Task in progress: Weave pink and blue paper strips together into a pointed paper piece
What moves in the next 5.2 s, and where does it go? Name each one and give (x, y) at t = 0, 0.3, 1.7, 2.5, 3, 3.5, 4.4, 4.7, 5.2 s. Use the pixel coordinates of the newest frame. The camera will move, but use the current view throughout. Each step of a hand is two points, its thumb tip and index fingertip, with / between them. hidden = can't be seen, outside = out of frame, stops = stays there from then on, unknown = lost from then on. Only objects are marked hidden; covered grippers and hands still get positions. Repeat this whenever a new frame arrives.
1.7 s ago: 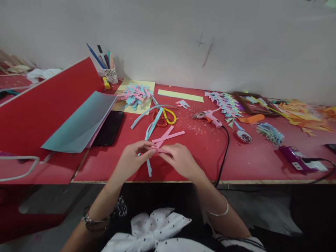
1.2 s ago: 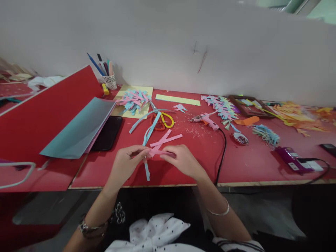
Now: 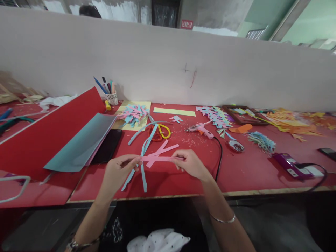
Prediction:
light blue paper strip: (143, 170) (143, 170) (143, 170) (143, 170) (143, 170) (143, 170) (139, 163) (144, 147) (171, 143)
left hand: (140, 158)/(141, 163) (140, 158)/(140, 162) (151, 163)/(154, 166) (141, 162)/(142, 169) (136, 163)/(137, 170) (139, 160)/(140, 165) (141, 168)/(133, 154) (143, 154)/(139, 140) (162, 152)/(163, 153)
right hand: (170, 160)/(173, 165) (176, 153)/(179, 159) (155, 162)/(153, 165) (172, 159)/(181, 168) (176, 158)/(190, 166) (173, 153)/(188, 157) (144, 138)/(142, 140) (154, 133)/(149, 132) (164, 140)/(162, 142)

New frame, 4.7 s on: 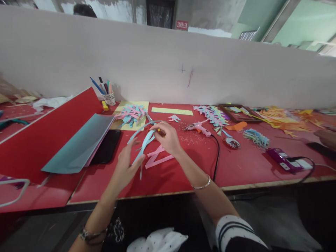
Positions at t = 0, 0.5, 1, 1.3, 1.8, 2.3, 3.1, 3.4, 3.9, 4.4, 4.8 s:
light blue paper strip: (144, 146) (171, 141) (187, 146) (191, 142) (163, 147) (155, 165) (164, 166) (160, 165) (163, 163) (163, 161) (162, 160)
left hand: (143, 153)/(138, 139) (162, 150)/(162, 152) (159, 154)/(155, 163) (156, 159)/(150, 169) (149, 157)/(145, 166) (153, 158)/(153, 166) (156, 168)/(151, 178) (152, 166)/(151, 172) (152, 163)/(150, 166) (146, 163)/(145, 167) (142, 163)/(139, 166)
right hand: (154, 132)/(148, 131) (164, 139)/(162, 140) (175, 142)/(174, 143) (214, 142)/(201, 143) (175, 150)/(176, 161) (159, 167)/(166, 174) (157, 171)/(155, 169) (159, 167)/(160, 172) (162, 166)/(163, 167) (172, 160)/(173, 163) (179, 157)/(178, 161)

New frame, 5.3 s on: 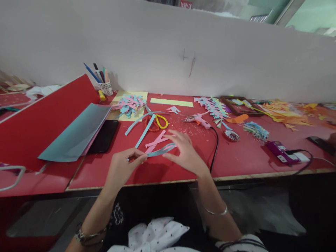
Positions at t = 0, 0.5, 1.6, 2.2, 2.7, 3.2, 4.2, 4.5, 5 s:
light blue paper strip: (161, 151) (155, 157) (153, 163) (151, 161) (152, 160) (155, 148) (159, 144) stops
light blue paper strip: (145, 115) (145, 115) (145, 115) (150, 103) (145, 107) stops
scissors with yellow and red handles: (155, 118) (155, 118) (155, 118) (160, 103) (170, 86) (172, 138) (172, 159) stops
left hand: (147, 156)/(145, 160) (151, 158)/(152, 160) (145, 150)/(143, 159) (144, 146)/(142, 154) (146, 146)/(142, 154) (146, 135)/(143, 148) (148, 130)/(147, 139) stops
right hand: (163, 154)/(163, 138) (153, 157)/(151, 161) (155, 125)/(157, 124) (162, 109)/(160, 108) (178, 96)/(179, 96) (172, 155)/(168, 154) (165, 171)/(173, 166) (163, 169)/(175, 164) (166, 170)/(175, 162)

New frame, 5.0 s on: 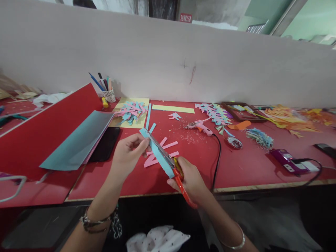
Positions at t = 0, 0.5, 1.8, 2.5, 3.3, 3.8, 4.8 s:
light blue paper strip: (160, 155) (157, 156) (156, 154) (146, 160) (159, 153) (165, 152) (167, 151)
light blue paper strip: (152, 129) (152, 129) (152, 129) (152, 129) (152, 129) (137, 153) (137, 142)
scissors with yellow and red handles: (173, 167) (171, 165) (177, 151) (167, 133) (160, 120) stops
left hand: (149, 140)/(148, 150) (144, 139)/(143, 148) (146, 142)/(144, 152) (137, 149)/(135, 159) (129, 147)/(130, 153) (134, 159)/(133, 159) (132, 158)/(131, 152)
right hand: (167, 180)/(177, 172) (163, 179)/(173, 168) (171, 156)/(181, 164) unknown

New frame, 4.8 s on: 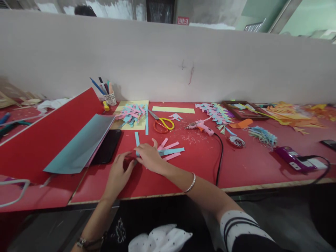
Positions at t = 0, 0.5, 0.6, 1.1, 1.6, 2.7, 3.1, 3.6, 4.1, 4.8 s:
light blue paper strip: (138, 143) (153, 145) (155, 146) (164, 144) (169, 138) (169, 140) (169, 139) (169, 135) (167, 131) (167, 130)
stack of blue and pink paper sheets: (82, 145) (87, 140) (87, 139) (87, 138) (89, 144) stops
left hand: (133, 160)/(132, 154) (116, 144)/(105, 136) (117, 142)/(105, 135) (130, 135)/(126, 130) (165, 141)/(162, 148) (161, 141)/(160, 145) (161, 140)/(158, 144) (158, 136)/(156, 141) (153, 133)/(151, 138) (151, 132)/(150, 137)
right hand: (136, 157)/(133, 151) (157, 137)/(153, 136) (162, 137)/(159, 135) (172, 137)/(171, 136) (176, 137)/(175, 137) (171, 142)/(174, 146) (172, 141)/(173, 145) (176, 137)/(178, 141) (181, 131)/(185, 135) (182, 128)/(188, 136)

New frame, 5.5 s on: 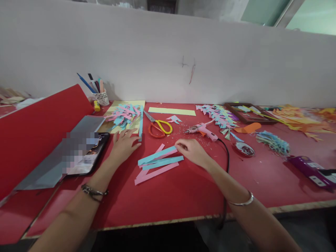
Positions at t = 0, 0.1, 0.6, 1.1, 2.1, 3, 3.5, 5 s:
light blue paper strip: (141, 124) (141, 125) (162, 135) (166, 149) (162, 156) (164, 152) (164, 152) (169, 145)
left hand: (138, 143)/(140, 141) (139, 143)/(139, 143) (142, 137)/(139, 142) (150, 142)/(151, 137) (162, 156)/(161, 160) (158, 150)/(157, 156) (160, 151)/(156, 156) (153, 143)/(153, 145)
right hand: (176, 146)/(176, 151) (177, 145)/(175, 148) (170, 150)/(167, 139) (171, 164)/(173, 161) (164, 156)/(162, 153) (164, 153)/(170, 159) (163, 154)/(172, 161) (174, 145)/(176, 150)

